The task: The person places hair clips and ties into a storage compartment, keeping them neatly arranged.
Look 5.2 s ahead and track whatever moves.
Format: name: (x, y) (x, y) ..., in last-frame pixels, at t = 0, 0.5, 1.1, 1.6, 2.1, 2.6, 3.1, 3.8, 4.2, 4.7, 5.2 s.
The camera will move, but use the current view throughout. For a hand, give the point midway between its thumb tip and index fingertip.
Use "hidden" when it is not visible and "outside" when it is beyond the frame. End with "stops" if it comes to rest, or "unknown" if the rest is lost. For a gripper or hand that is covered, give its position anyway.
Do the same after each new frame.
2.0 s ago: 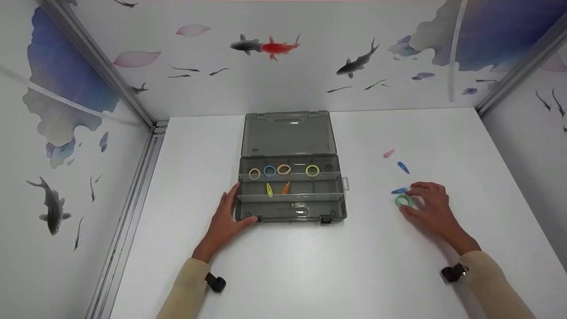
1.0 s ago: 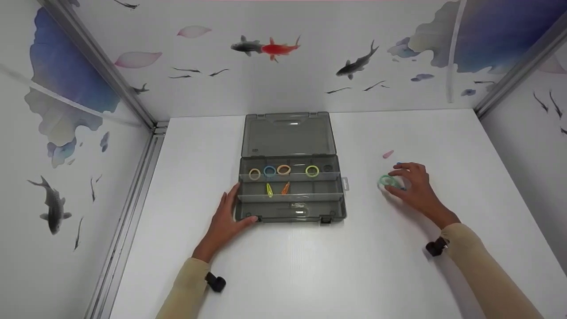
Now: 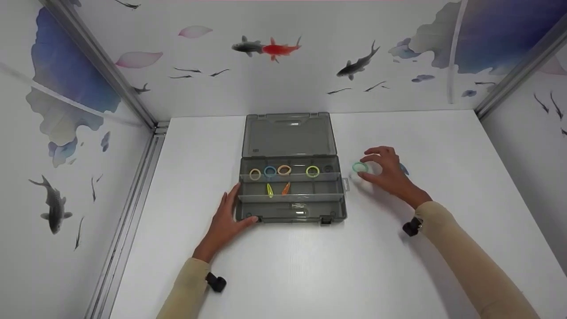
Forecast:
green hair tie: (360, 167) (341, 164) (320, 164) (309, 164) (300, 164) (299, 163) (299, 165) (299, 171) stops
right hand: (363, 169) (343, 167) (323, 167) (312, 167) (304, 166) (303, 165) (303, 166) (326, 166) (349, 166) (370, 175) (388, 188)

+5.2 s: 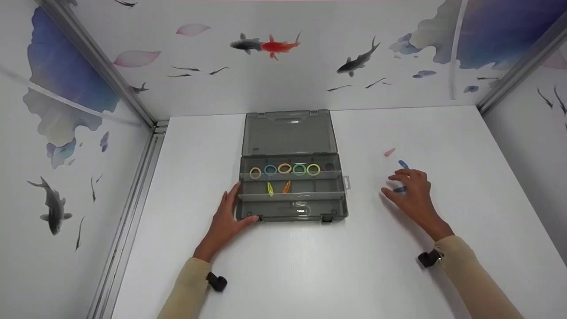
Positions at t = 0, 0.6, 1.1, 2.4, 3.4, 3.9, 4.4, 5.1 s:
blue hair clip: (400, 190) (400, 190) (401, 189) (397, 189) (398, 190) (390, 183) (364, 177) (331, 180)
right hand: (389, 186) (403, 190) (404, 193) (398, 192) (394, 189) (387, 182) (361, 177) (329, 181)

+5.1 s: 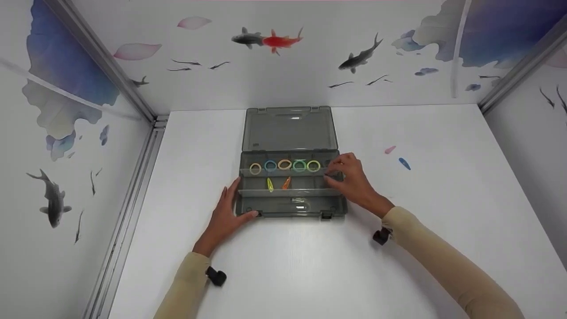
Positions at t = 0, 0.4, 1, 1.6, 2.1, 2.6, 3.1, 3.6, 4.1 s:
blue hair clip: (331, 176) (324, 179) (321, 181) (321, 187) stops
right hand: (329, 178) (322, 180) (319, 180) (327, 174) (354, 169) (382, 166) (401, 166) (412, 166) (408, 166)

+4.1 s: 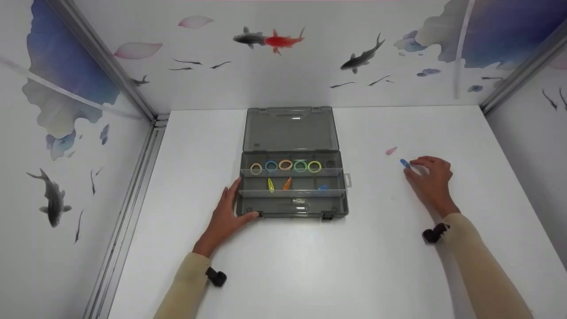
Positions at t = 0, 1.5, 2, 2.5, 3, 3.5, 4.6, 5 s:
blue hair clip: (406, 165) (398, 163) (380, 161) (362, 165) (342, 172) (330, 176) (327, 185) (327, 185)
right hand: (410, 167) (402, 167) (385, 165) (366, 168) (348, 175) (336, 180) (333, 177) (351, 169)

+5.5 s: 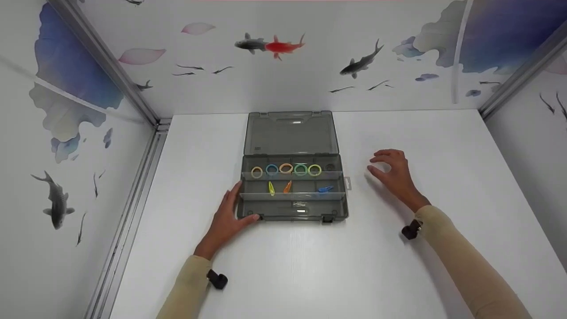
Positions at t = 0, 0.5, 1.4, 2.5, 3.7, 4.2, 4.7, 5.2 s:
pink hair clip: (390, 154) (390, 154) (391, 154) (391, 154) (360, 158) (342, 165) (329, 174) (316, 177)
right hand: (372, 166) (388, 161) (395, 156) (393, 155) (363, 160) (344, 168) (331, 175) (319, 179)

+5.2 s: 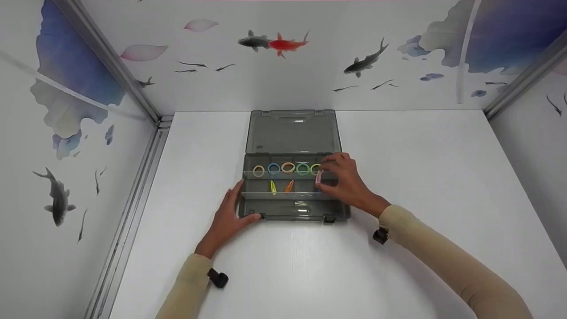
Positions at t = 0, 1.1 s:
pink hair clip: (318, 177) (303, 181)
right hand: (321, 179) (306, 181)

